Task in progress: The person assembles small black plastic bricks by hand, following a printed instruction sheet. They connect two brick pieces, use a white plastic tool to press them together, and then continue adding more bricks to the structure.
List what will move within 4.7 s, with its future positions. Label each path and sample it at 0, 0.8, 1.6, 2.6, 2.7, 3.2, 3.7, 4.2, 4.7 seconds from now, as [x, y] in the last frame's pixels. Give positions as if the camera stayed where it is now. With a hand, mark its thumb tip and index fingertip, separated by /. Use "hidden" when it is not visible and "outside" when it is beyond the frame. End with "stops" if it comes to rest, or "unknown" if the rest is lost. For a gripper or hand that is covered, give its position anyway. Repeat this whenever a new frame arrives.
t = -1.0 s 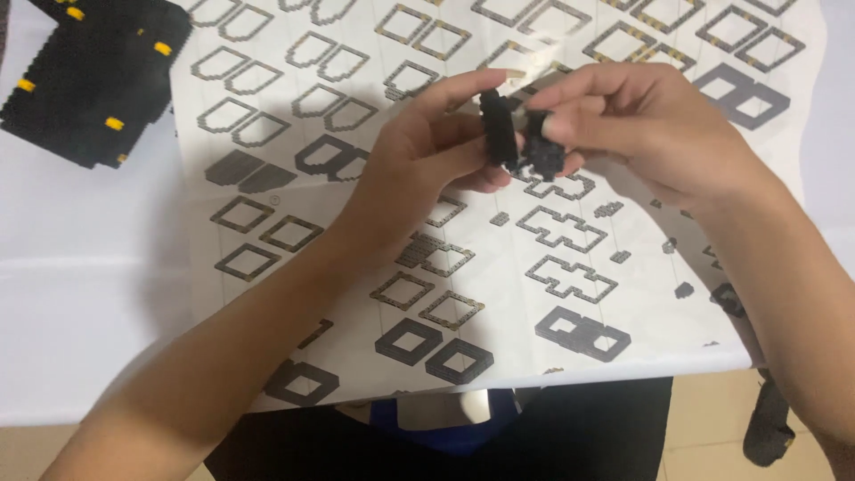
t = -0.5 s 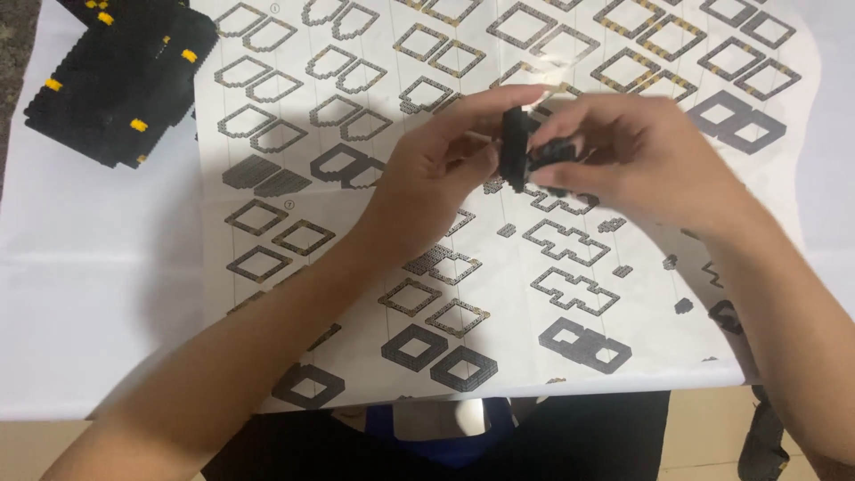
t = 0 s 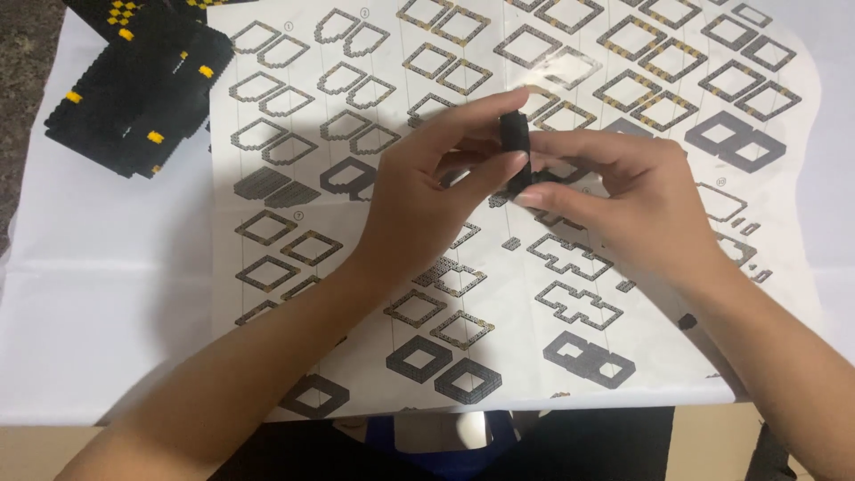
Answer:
flat black brick piece: [516, 150] [515, 142] [519, 155] [493, 152] [494, 154] [506, 155] [546, 150] [564, 159] [567, 164]
left hand: [516, 160]/[520, 99] [526, 161]/[504, 120] [524, 169]/[508, 127] [505, 161]/[504, 141] [506, 162]/[503, 141] [496, 142]/[500, 131] [550, 169]/[549, 112] [572, 170]/[569, 145] [559, 180]/[537, 184]
right hand: [525, 198]/[522, 142] [550, 165]/[513, 133] [557, 165]/[527, 136] [530, 174]/[506, 141] [529, 174]/[506, 143] [525, 181]/[506, 139] [568, 142]/[526, 171] [590, 130]/[544, 170] [586, 135]/[545, 167]

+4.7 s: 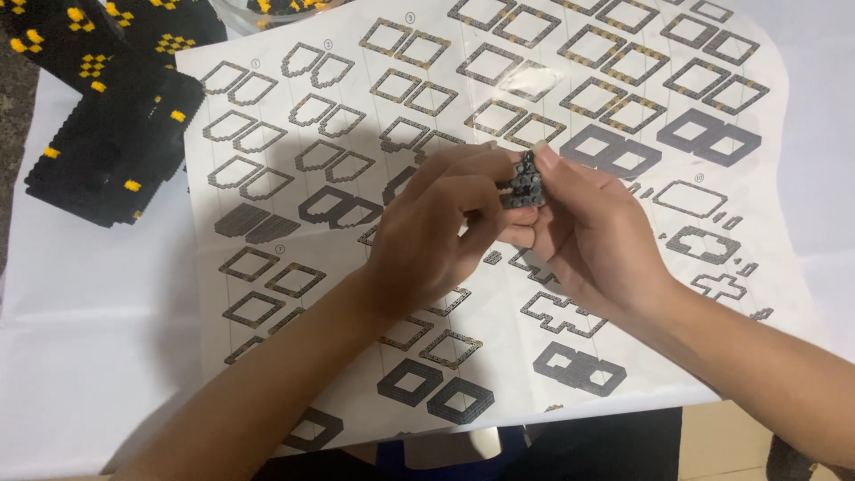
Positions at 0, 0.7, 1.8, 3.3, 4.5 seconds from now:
flat black brick piece: [525, 183] [522, 176] [515, 153] [452, 137] [443, 129]
left hand: [519, 199]/[495, 207] [514, 183]/[495, 200] [498, 180]/[494, 138] [442, 147]/[470, 119] [418, 126]/[447, 135]
right hand: [542, 152]/[505, 186] [546, 154]/[507, 191] [525, 173]/[502, 173] [488, 149]/[460, 191] [448, 181]/[437, 168]

